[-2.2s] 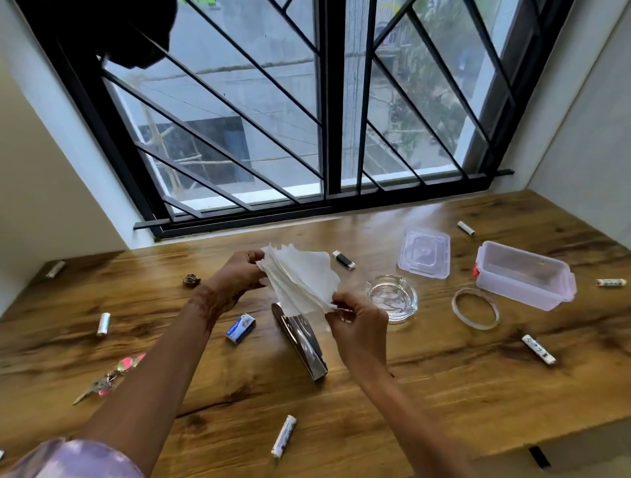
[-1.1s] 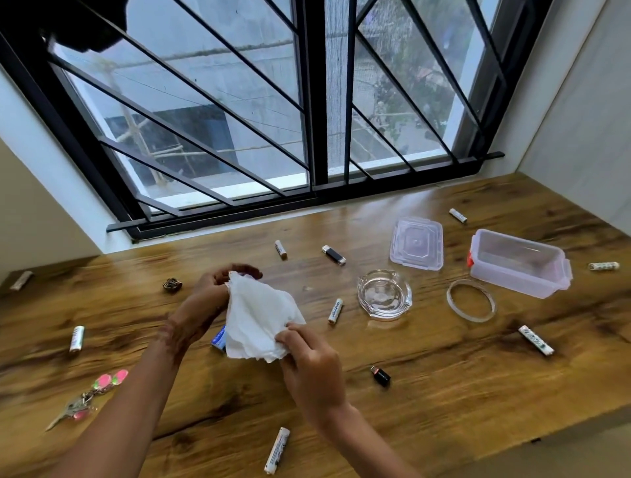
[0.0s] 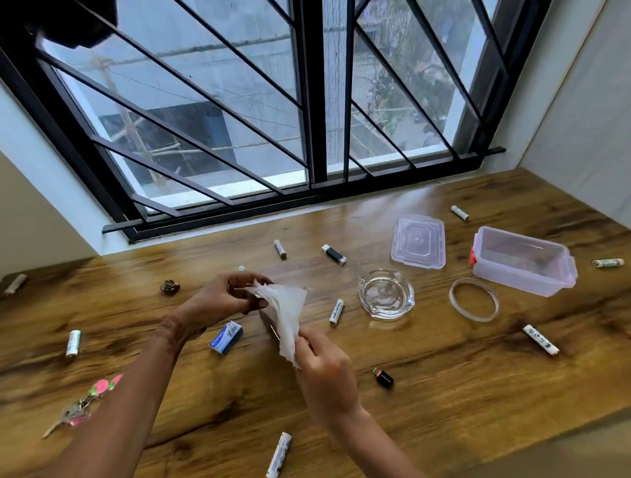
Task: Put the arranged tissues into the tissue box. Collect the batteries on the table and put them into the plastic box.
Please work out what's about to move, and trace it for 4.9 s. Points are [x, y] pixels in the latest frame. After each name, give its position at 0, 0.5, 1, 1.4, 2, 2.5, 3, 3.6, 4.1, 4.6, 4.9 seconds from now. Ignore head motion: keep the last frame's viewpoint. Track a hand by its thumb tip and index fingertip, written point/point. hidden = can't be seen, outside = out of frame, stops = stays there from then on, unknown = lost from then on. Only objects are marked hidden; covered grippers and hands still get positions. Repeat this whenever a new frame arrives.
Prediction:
bunch of white tissues: [284, 313] [287, 323] [286, 317] [289, 319] [344, 256] [484, 175] [552, 153] [550, 168] [565, 155] stops
metal tissue holder: [272, 325] [271, 330] [277, 339] [283, 346] [330, 280] [487, 180] [546, 161] [538, 180] [554, 170] [550, 175] [550, 175]
left hand: [271, 310]/[278, 288] [262, 305]/[274, 298] [259, 311]/[266, 288] [280, 347]/[276, 326] [327, 286]/[336, 259] [481, 208]/[510, 167] [564, 177]/[574, 167] [554, 191]/[558, 179] [551, 187]/[547, 171] [558, 234]/[556, 211] [541, 338]/[545, 309]
right hand: [291, 344]/[293, 343] [290, 363]/[295, 340] [291, 355]/[296, 343] [283, 370]/[295, 334] [335, 301]/[341, 294] [497, 194]/[499, 180] [563, 169]/[566, 160] [558, 185]/[558, 180] [572, 168]/[591, 156] [597, 208]/[604, 195] [589, 318]/[591, 305]

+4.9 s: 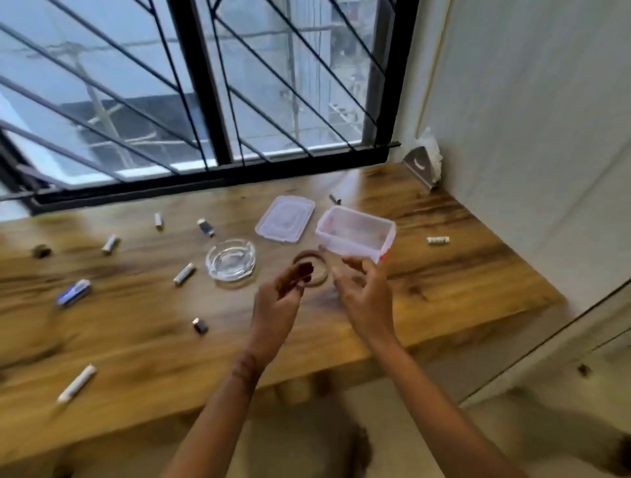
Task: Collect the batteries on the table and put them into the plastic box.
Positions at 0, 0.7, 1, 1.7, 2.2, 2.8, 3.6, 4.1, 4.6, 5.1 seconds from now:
wooden drawer: [414, 350] [414, 350] [348, 374] [368, 401] [376, 408] [408, 457] [402, 444] stops
left hand: [300, 285]/[310, 262] [213, 425]/[246, 422] [204, 422]/[245, 401] [215, 455]/[247, 446] [262, 446]/[241, 414] outside outside [210, 355]/[191, 323] [203, 327]/[197, 312] [204, 328]/[198, 311]
right hand: [333, 268]/[340, 258] [351, 373]/[315, 388] [356, 372]/[320, 390] [357, 403]/[327, 423] [322, 430]/[332, 388] outside/[348, 453] outside [243, 340]/[249, 328] [202, 236]/[208, 231] [206, 232]/[207, 230]

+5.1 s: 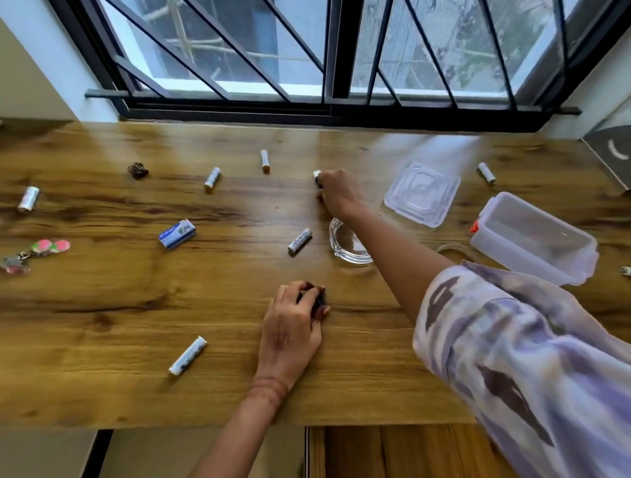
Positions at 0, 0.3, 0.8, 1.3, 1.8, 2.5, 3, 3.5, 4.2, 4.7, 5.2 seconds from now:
wooden drawer: [409, 453] [409, 453] [409, 453] [409, 453] [409, 453] [409, 453] outside outside [538, 430] [521, 429] [521, 429]
black USB stick with silver tip: [319, 180] [322, 169] [425, 339] [406, 477] [395, 474] outside outside hidden hidden hidden hidden
small black USB drive: [317, 301] [315, 304] [367, 400] outside outside outside outside hidden hidden hidden hidden
left hand: [322, 315]/[317, 293] [323, 314]/[316, 291] [376, 414]/[365, 381] outside/[373, 459] [363, 468]/[371, 464] outside outside outside/[332, 406] [335, 446]/[325, 380] [401, 412]/[338, 358] [356, 272]/[340, 229]
right hand: [326, 189]/[324, 186] [330, 183]/[330, 183] [418, 361]/[428, 353] outside outside/[397, 476] outside outside outside/[466, 411] [431, 417]/[441, 362] [435, 421]/[459, 343] [367, 271]/[402, 221]

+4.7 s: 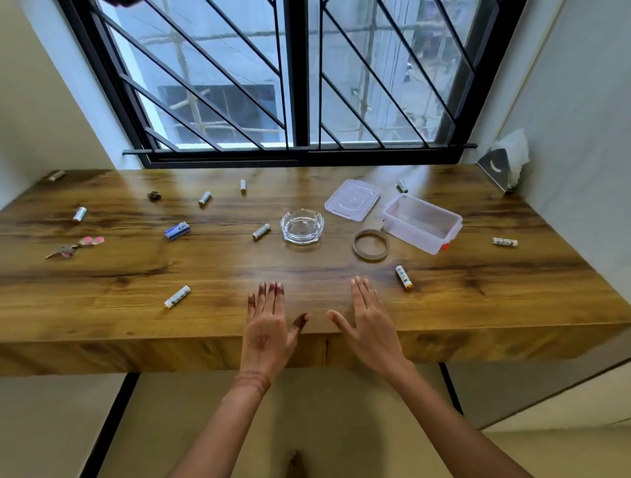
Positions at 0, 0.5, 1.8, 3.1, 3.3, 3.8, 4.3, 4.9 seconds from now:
clear glass ashtray: [302, 226] [302, 226] [450, 151] [468, 176] stops
translucent plastic box: [422, 224] [422, 224] [422, 224] [422, 224] [422, 224] [422, 226] [375, 209] [296, 247]
left hand: [306, 307]/[276, 292] [297, 246]/[286, 220] [442, 160]/[435, 140] [457, 178]/[441, 164] [443, 179]/[427, 166] [401, 195]/[396, 201] [349, 184]/[340, 183] [264, 238]/[255, 236]
right hand: [327, 311]/[351, 273] [300, 241]/[327, 212] [447, 168]/[467, 143] [465, 185]/[473, 165] [458, 188]/[465, 170] [452, 215]/[468, 212] [405, 203]/[411, 190] [324, 233]/[328, 216]

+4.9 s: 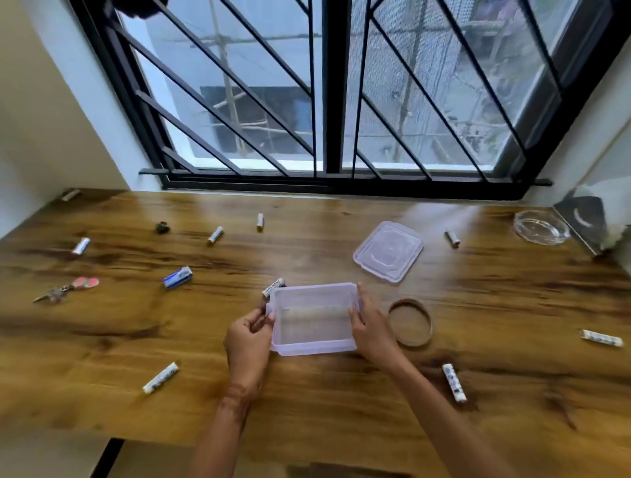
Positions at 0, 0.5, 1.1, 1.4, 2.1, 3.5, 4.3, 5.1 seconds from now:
white battery: [161, 377] [161, 377] [176, 371] [251, 322] [286, 322] stops
white battery: [454, 382] [442, 370] [428, 356] [353, 302] [320, 294] hidden hidden [291, 322]
white battery: [273, 287] [273, 287] [273, 287] [273, 287] [277, 285] [305, 315] hidden [300, 319]
white battery: [453, 238] [453, 238] [453, 238] [453, 238] [453, 238] [319, 307] hidden [311, 318]
white battery: [601, 338] [601, 338] [601, 338] [601, 338] [601, 338] [601, 338] [601, 338] [574, 321]
left hand: [273, 310]/[264, 301] [248, 308]/[238, 301] [187, 366]/[171, 369] [253, 298]/[249, 302] [277, 282]/[277, 273] [309, 309]/[306, 314] [326, 282]/[320, 276] [387, 307]/[383, 295]
right hand: [350, 304]/[357, 279] [407, 332]/[422, 319] [420, 352]/[426, 352] [345, 304]/[350, 293] [318, 296]/[314, 289] [321, 312]/[322, 307] [352, 291]/[347, 283] [584, 326]/[569, 313]

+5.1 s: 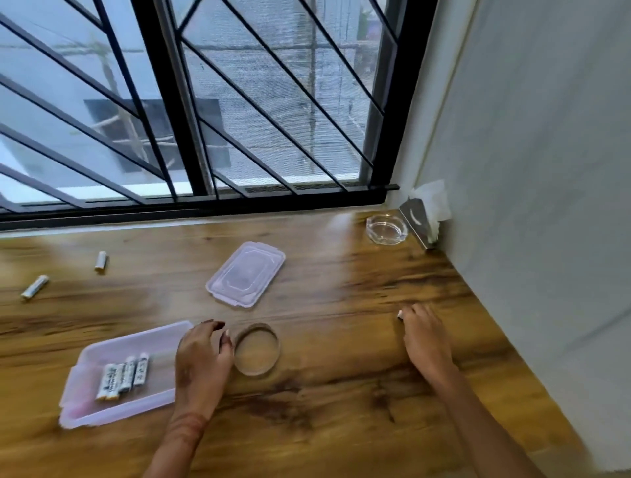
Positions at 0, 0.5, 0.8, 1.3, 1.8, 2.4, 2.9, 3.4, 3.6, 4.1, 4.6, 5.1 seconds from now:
white battery: [402, 314] [176, 331] [175, 346] [173, 368] [173, 368] [173, 368] [173, 368] [173, 368] hidden hidden hidden hidden
white battery: [35, 287] [35, 287] [35, 287] [35, 287] [37, 283] [64, 310] [107, 367] [126, 391] [123, 394] hidden hidden hidden
white battery: [101, 261] [101, 261] [101, 261] [101, 261] [101, 262] [107, 325] [146, 399] [146, 399] [146, 399] hidden hidden hidden
left hand: [225, 340]/[223, 327] [123, 373]/[122, 358] [67, 368]/[75, 355] [14, 315]/[18, 307] [33, 288]/[19, 287] [58, 309]/[56, 310] [100, 357]/[107, 345] [111, 375]/[122, 361] [104, 373]/[112, 357] outside outside outside
right hand: [408, 318]/[399, 308] [171, 336]/[176, 323] [157, 349]/[157, 349] [62, 293]/[82, 283] [92, 273]/[101, 272] [89, 331]/[91, 322] [144, 380]/[128, 384] [154, 359]/[146, 353] [141, 358]/[123, 355] outside outside outside

